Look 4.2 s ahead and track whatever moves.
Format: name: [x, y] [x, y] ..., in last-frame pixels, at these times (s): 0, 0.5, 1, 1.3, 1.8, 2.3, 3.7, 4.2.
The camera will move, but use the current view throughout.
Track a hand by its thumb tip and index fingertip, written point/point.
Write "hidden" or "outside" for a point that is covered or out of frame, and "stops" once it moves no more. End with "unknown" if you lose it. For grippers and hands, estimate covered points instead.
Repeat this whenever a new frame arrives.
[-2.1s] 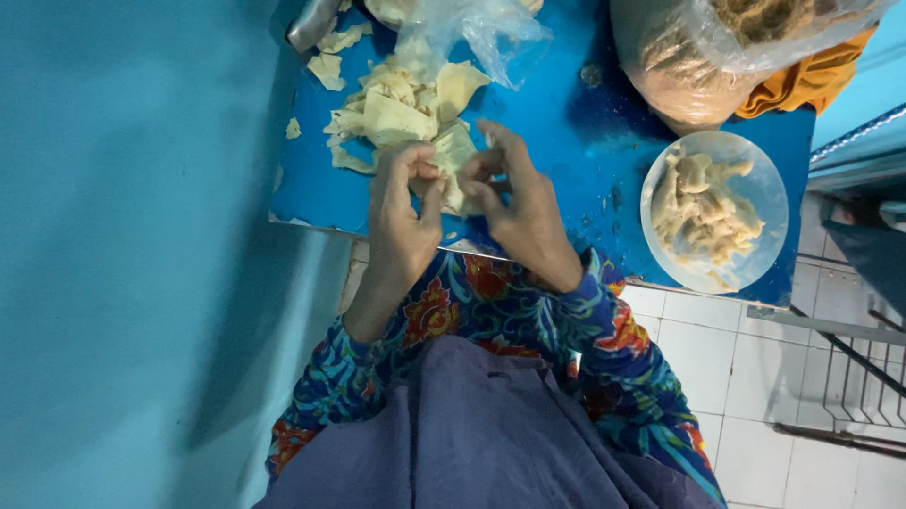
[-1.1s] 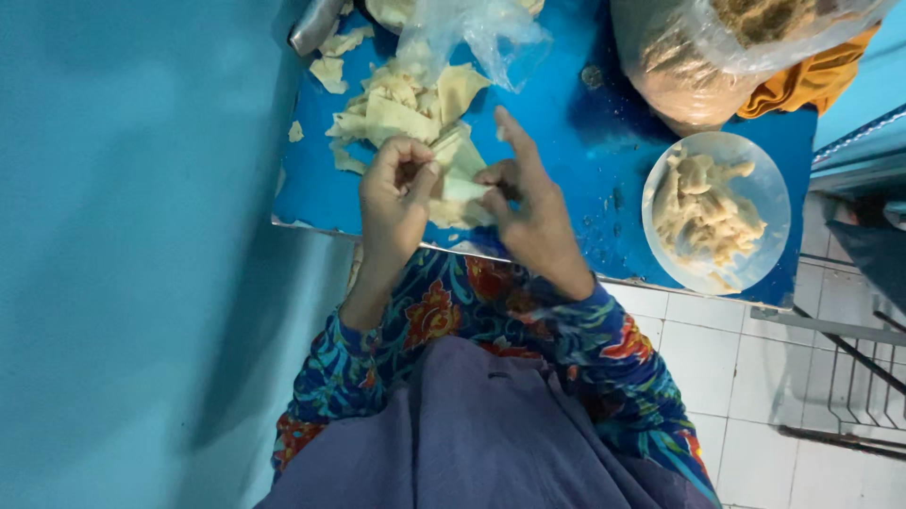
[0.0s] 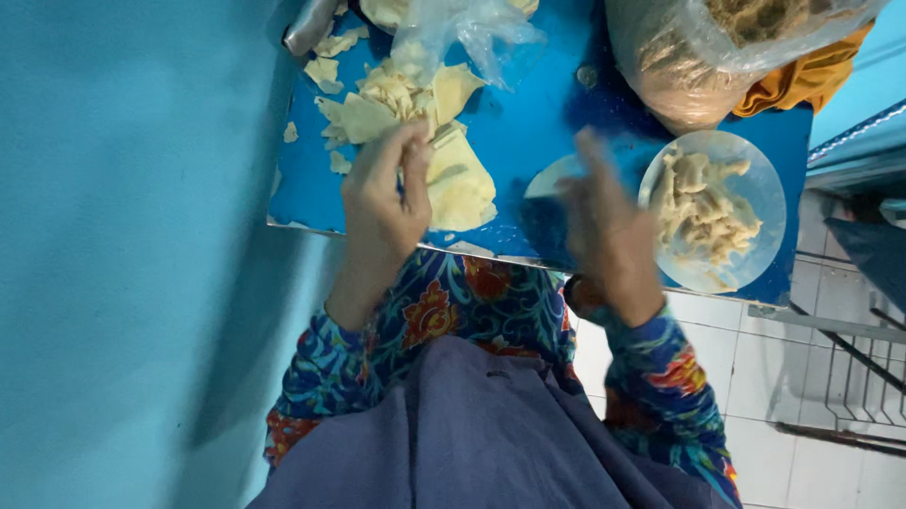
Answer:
pale yellow pastry wrapper: [556, 180] [560, 212] [556, 215] [554, 210] [554, 215] [554, 215] [556, 211] [555, 199]
left hand: [424, 143]/[421, 123] [521, 237]/[529, 213] [518, 241]/[530, 223] [516, 238]/[530, 219] [503, 228]/[522, 211] [511, 223]/[500, 213] [528, 240]/[549, 223] [534, 213]/[548, 207]
right hand: [570, 195]/[589, 136] [601, 221]/[562, 170] [586, 210]/[554, 172] [578, 202]/[566, 166] [797, 19]/outside unknown

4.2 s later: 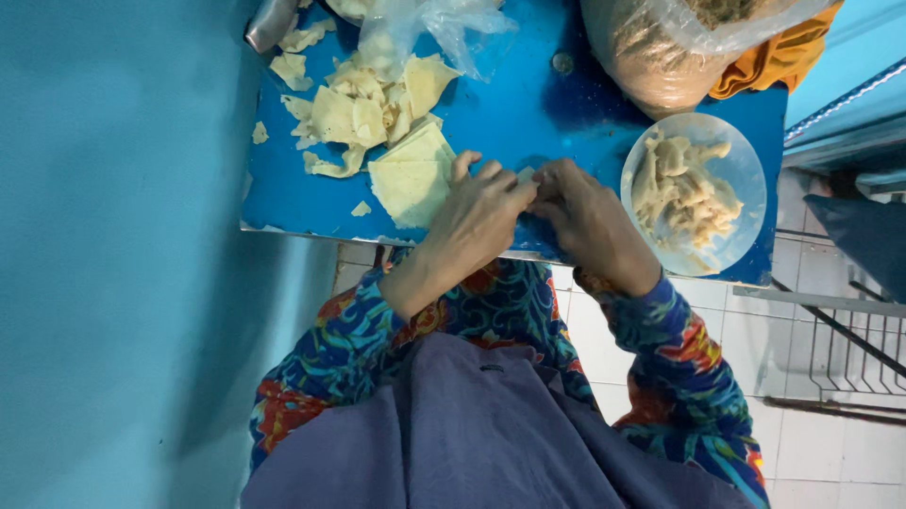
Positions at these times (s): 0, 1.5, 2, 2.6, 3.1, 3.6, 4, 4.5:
pale yellow pastry wrapper: hidden hidden hidden [424, 173] [429, 182] [439, 186] [503, 200] [519, 197]
left hand: [509, 201]/[523, 194] [516, 223]/[511, 185] [434, 169]/[427, 129] [393, 174]/[392, 134] [391, 175]/[395, 141] [403, 174]/[416, 148] [412, 169]/[421, 151] [480, 206]/[492, 194]
right hand: [533, 207]/[540, 177] [547, 214]/[549, 171] [537, 162]/[530, 94] [440, 216]/[418, 150] [469, 218]/[449, 142] [473, 217]/[477, 138] [554, 201]/[566, 125] [539, 214]/[547, 162]

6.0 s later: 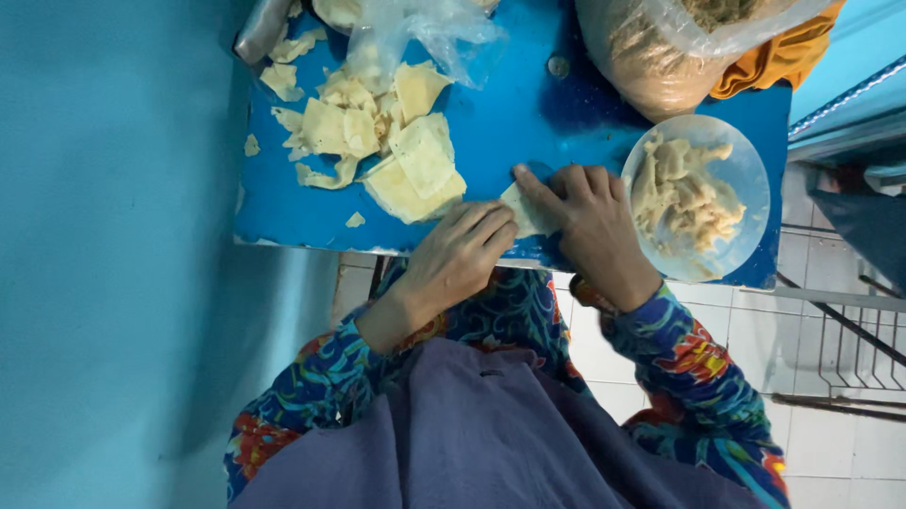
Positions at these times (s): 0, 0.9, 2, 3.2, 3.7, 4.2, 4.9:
left hand: [500, 242]/[510, 229] [498, 238]/[515, 222] [491, 233]/[507, 215] [506, 224]/[504, 211] [513, 246]/[524, 215] [511, 241]/[524, 219] [510, 221]/[518, 208]

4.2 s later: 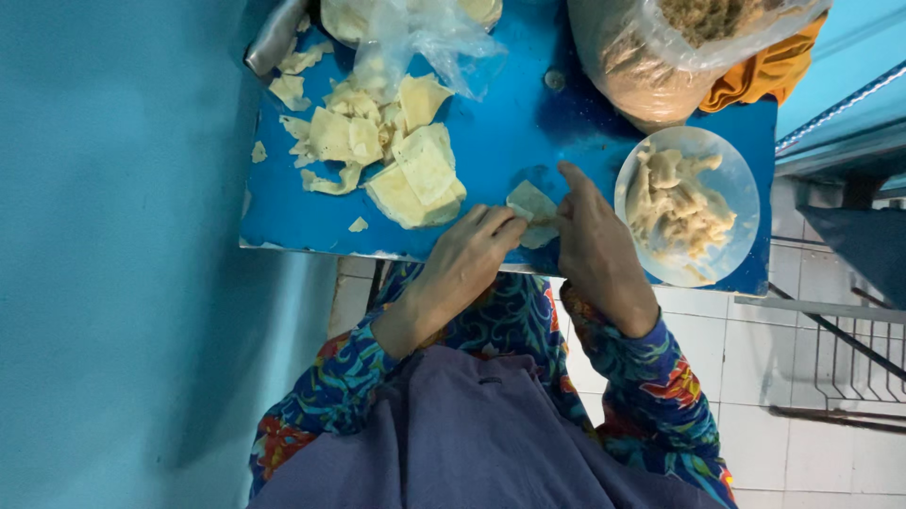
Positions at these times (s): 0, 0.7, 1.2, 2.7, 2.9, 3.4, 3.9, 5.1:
pale yellow pastry wrapper: [534, 213] [525, 199] [528, 197] [526, 175] [525, 206] hidden hidden hidden
pale yellow pastry wrapper: hidden hidden hidden hidden [430, 169] [481, 192] [542, 205] [531, 213]
left hand: [511, 244]/[523, 222] [509, 224]/[517, 211] [518, 217]/[517, 210] [475, 181]/[459, 147] [433, 195]/[420, 179] [460, 179]/[463, 187] [523, 198]/[534, 182] [489, 234]/[506, 217]
right hand: [565, 223]/[566, 167] [533, 221]/[527, 156] [542, 221]/[534, 155] [540, 195]/[535, 127] [542, 181]/[520, 123] [525, 215]/[557, 111] [559, 205]/[588, 138] [647, 296]/[652, 239]

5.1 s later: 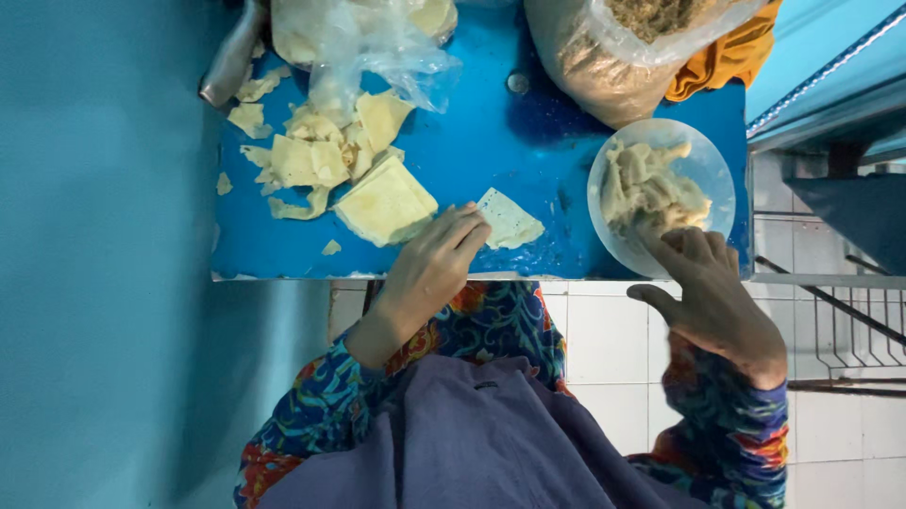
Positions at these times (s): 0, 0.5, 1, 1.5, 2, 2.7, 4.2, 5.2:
right hand: [632, 292]/[632, 235] [627, 286]/[633, 244] [520, 235]/[490, 187] [507, 248]/[480, 193] [509, 208]/[504, 193] [598, 178]/[572, 157] [520, 245]/[508, 226] [518, 247]/[505, 206]

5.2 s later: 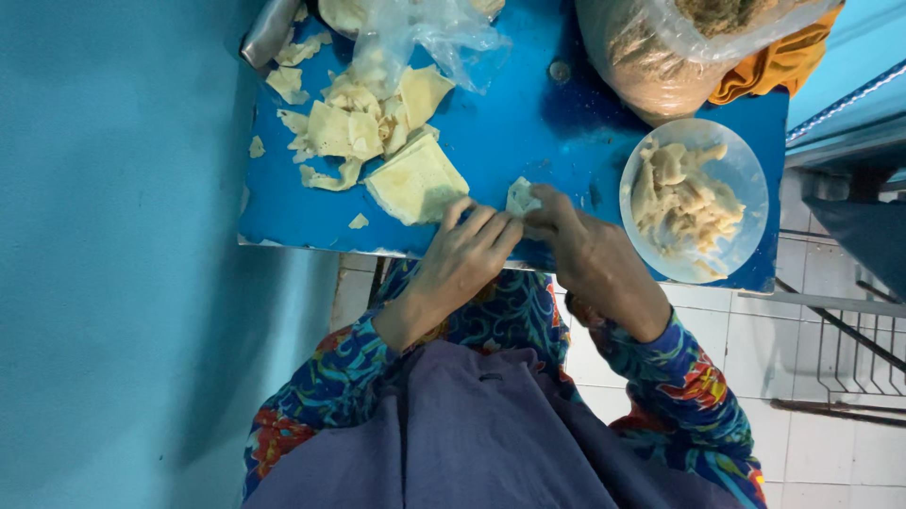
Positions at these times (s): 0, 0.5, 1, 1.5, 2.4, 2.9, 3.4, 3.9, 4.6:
pale yellow pastry wrapper: hidden hidden hidden hidden [437, 184] [415, 182] [413, 179] [413, 171] [421, 170]
left hand: [504, 236]/[513, 222] [509, 230]/[514, 218] [517, 204]/[509, 201] [503, 227]/[509, 213] [408, 197]/[411, 152] [394, 197]/[397, 177] [367, 196]/[370, 182] [385, 199]/[389, 186] [416, 200]/[418, 188]
right hand: [543, 235]/[536, 191] [543, 219]/[533, 174] [542, 211]/[529, 155] [546, 221]/[537, 173] [557, 102]/[586, 16] [437, 216]/[434, 145] [424, 211]/[417, 164] [425, 208]/[424, 150] [445, 186]/[462, 115]

